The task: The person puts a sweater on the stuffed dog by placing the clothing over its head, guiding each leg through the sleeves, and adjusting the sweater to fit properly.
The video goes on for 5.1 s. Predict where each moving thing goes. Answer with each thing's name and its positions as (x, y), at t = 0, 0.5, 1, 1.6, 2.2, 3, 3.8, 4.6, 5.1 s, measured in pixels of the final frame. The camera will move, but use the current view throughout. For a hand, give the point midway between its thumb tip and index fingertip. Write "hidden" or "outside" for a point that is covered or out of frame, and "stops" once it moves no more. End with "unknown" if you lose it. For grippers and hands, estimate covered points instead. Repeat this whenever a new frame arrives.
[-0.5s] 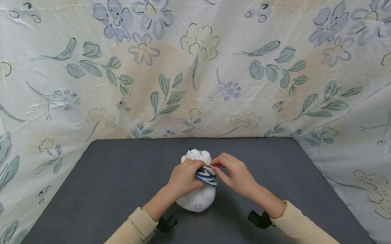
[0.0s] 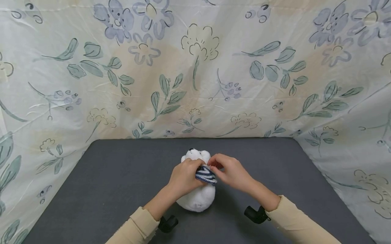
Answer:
left hand: (207, 174) (205, 170) (207, 173) (207, 172) (209, 173) (215, 174) (211, 174) (209, 174) (213, 174)

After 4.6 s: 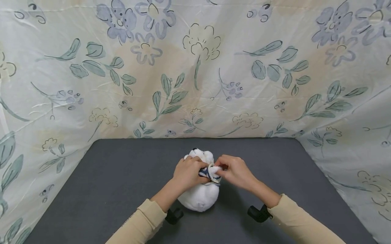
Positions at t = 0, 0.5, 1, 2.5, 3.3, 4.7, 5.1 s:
left hand: (210, 174) (214, 174) (214, 177) (210, 173) (210, 173) (191, 180) (190, 175)

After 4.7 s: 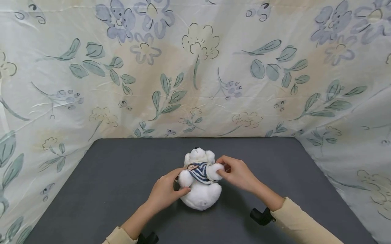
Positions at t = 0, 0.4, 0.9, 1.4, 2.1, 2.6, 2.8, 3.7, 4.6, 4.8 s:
blue and white striped sweater: (200, 172) (200, 171) (205, 176) (209, 177) (201, 168) (198, 170) (197, 171) (199, 167) (200, 170) (199, 170)
left hand: (190, 179) (189, 174) (198, 170) (209, 175) (211, 178) (192, 174) (188, 176) (194, 173) (198, 171) (198, 172)
right hand: (217, 170) (218, 171) (220, 178) (225, 181) (213, 179) (216, 180) (216, 179) (211, 181) (201, 176) (201, 177)

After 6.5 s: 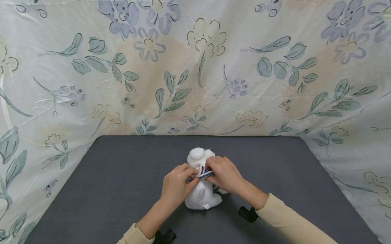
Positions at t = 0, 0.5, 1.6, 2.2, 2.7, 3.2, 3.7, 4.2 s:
left hand: (200, 178) (201, 176) (200, 170) (200, 170) (200, 170) (199, 169) stops

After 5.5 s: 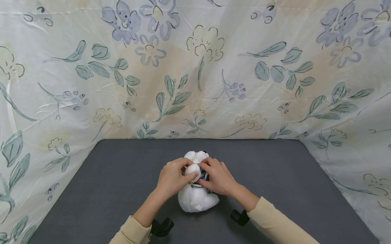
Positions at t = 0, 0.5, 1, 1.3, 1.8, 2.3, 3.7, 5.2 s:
white stuffed dog: (197, 183) (196, 182) (195, 183) (194, 182) (196, 181) (202, 180) (204, 170) (205, 170)
blue and white striped sweater: (203, 176) (200, 176) (197, 174) (197, 174) (195, 173) (201, 174) (209, 173) (210, 173)
left hand: (196, 171) (191, 170) (187, 169) (187, 172) (187, 168) (191, 170) (187, 156) (188, 157)
right hand: (198, 175) (207, 165) (214, 176) (213, 183) (206, 177) (208, 172) (208, 169) (220, 160)

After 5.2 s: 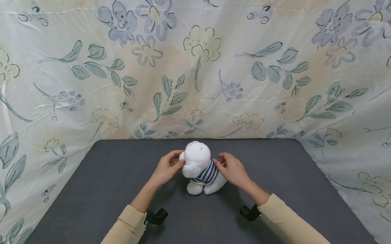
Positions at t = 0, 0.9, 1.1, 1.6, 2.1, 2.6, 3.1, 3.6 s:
right hand: (217, 160) (225, 167) (227, 168) (225, 166) (222, 162) (224, 164) (222, 167) (223, 169)

